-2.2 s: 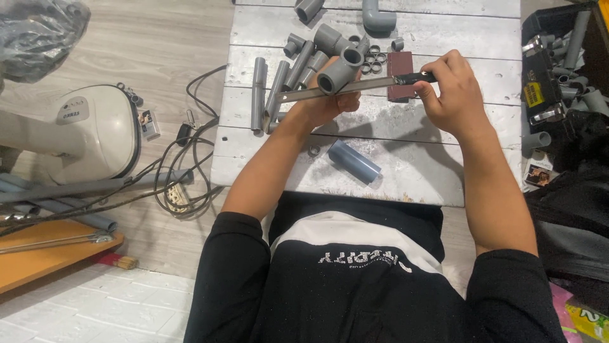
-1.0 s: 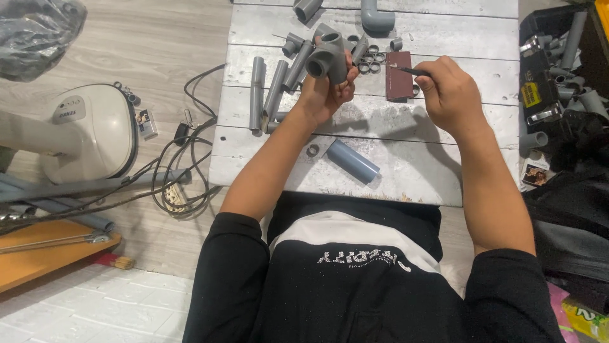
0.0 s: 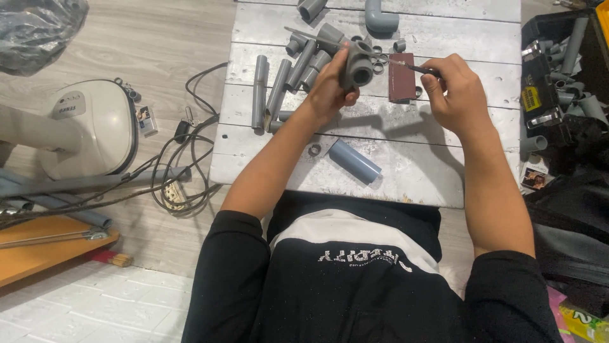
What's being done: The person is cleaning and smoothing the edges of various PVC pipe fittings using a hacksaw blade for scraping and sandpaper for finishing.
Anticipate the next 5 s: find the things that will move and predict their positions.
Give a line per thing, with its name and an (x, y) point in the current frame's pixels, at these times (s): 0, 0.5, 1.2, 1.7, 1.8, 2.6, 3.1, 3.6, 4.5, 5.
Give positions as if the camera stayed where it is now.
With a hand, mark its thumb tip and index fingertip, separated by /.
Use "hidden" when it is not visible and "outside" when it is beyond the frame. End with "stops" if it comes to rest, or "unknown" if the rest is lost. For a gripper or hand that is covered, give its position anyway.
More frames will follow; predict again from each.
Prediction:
gray PVC tee fitting: (358, 67) (360, 45) (365, 40) (367, 40) (369, 42) (374, 58) (371, 64) (350, 62) (339, 60) (340, 60)
hacksaw blade with black handle: (366, 52) (422, 23) (356, 44) (362, 49) (364, 51) (350, 64) (349, 75) (359, 74) (364, 55) (360, 50)
left hand: (347, 48)/(366, 64) (340, 45)/(363, 55) (357, 59)/(353, 37) (352, 52)/(360, 35) (351, 51)/(367, 37) (353, 60)/(371, 64) (352, 50)/(375, 71) (343, 49)/(371, 66) (321, 35)/(360, 55) (329, 39)/(360, 56)
right hand: (421, 72)/(424, 69) (445, 65)/(441, 48) (418, 74)/(416, 67) (423, 74)/(420, 67) (423, 74)/(420, 68) (415, 79)/(412, 73) (411, 82)/(409, 73) (423, 74)/(421, 66) (430, 68)/(423, 71) (424, 73)/(418, 71)

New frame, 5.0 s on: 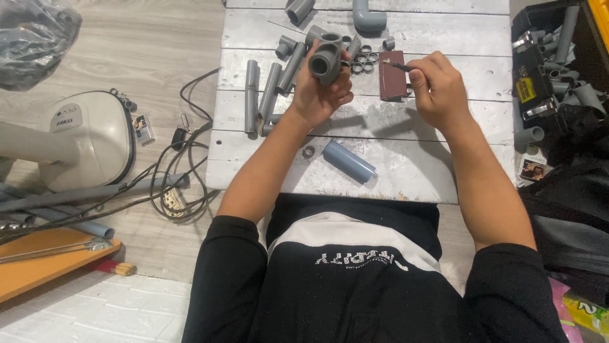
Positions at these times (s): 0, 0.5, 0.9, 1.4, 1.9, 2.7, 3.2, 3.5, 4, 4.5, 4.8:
gray PVC tee fitting: (326, 61) (348, 66) (319, 61) (321, 65) (343, 69) (312, 56) (333, 66) (335, 70) (318, 63) (324, 60) (327, 61)
hacksaw blade with black handle: (346, 50) (341, 51) (345, 45) (346, 48) (347, 49) (342, 51) (335, 55) (331, 63) (336, 68) (348, 72) (348, 74)
left hand: (314, 41)/(346, 56) (334, 50)/(355, 62) (307, 39)/(335, 53) (308, 41)/(338, 58) (332, 49)/(353, 57) (308, 43)/(333, 43) (329, 49)/(349, 73) (332, 49)/(349, 77) (331, 59)/(340, 75) (331, 58)/(348, 63) (323, 49)/(349, 67)
right hand: (410, 69)/(406, 67) (406, 72)/(401, 68) (410, 68)/(405, 64) (414, 65)/(411, 65) (414, 68)/(409, 65) (411, 69)/(406, 68) (402, 75)/(397, 70) (398, 80)/(391, 73) (403, 78)/(411, 91) (402, 77)/(414, 71) (401, 79)/(412, 68)

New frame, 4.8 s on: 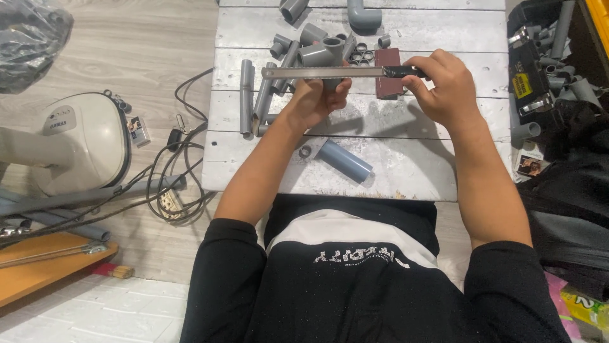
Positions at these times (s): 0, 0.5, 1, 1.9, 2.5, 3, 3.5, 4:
gray PVC tee fitting: (324, 59) (347, 65) (340, 60) (339, 36) (361, 55) (334, 50) (339, 59) (308, 46)
hacksaw blade with black handle: (344, 72) (345, 80) (355, 72) (355, 49) (340, 65) (361, 65) (344, 76) (377, 56)
left hand: (319, 48)/(345, 66) (338, 62)/(362, 76) (333, 60)/(353, 70) (325, 53)/(333, 31) (341, 61)/(360, 47) (322, 50)/(339, 60) (322, 46)/(352, 64) (286, 34)/(323, 52)
right hand: (398, 77)/(408, 65) (398, 79)/(408, 65) (407, 74)/(417, 65) (417, 60)/(422, 68) (398, 75)/(410, 72) (419, 66)/(432, 60) (400, 77)/(415, 68) (437, 58)/(445, 54)

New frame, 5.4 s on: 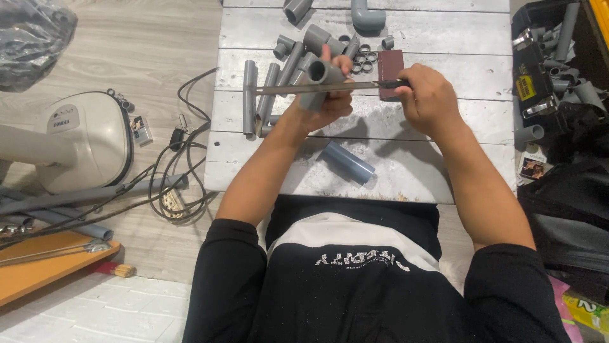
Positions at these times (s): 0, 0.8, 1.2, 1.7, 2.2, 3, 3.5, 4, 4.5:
gray PVC tee fitting: (322, 82) (323, 78) (345, 83) (360, 51) (355, 42) (358, 42) (366, 45) (347, 40) (329, 45)
hacksaw blade with black handle: (333, 87) (350, 79) (341, 85) (386, 26) (342, 49) (346, 51) (346, 50) (346, 52) (358, 64)
left hand: (320, 45)/(339, 73) (318, 42)/(344, 69) (328, 49)/(351, 69) (336, 57)/(343, 56) (348, 70)/(350, 54) (345, 62)/(354, 48) (348, 65)/(363, 63) (326, 55)/(350, 53) (319, 51)/(333, 55)
right hand: (394, 84)/(399, 82) (406, 78)/(414, 74) (393, 83)/(396, 82) (425, 58)/(419, 74) (399, 73)/(408, 75) (403, 73)/(414, 69) (403, 72)/(412, 72) (403, 72)/(411, 69) (412, 69)/(427, 61)

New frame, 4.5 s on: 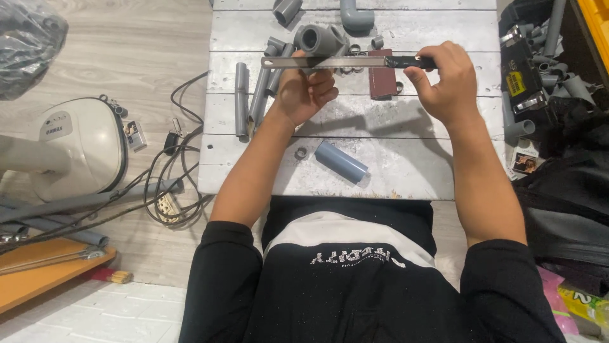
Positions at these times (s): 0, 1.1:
gray PVC tee fitting: (320, 44) (334, 36)
hacksaw blade with black handle: (349, 62) (342, 50)
left hand: (310, 50)/(324, 54) (328, 64)/(329, 37)
right hand: (403, 66)/(418, 58) (403, 67)/(403, 62)

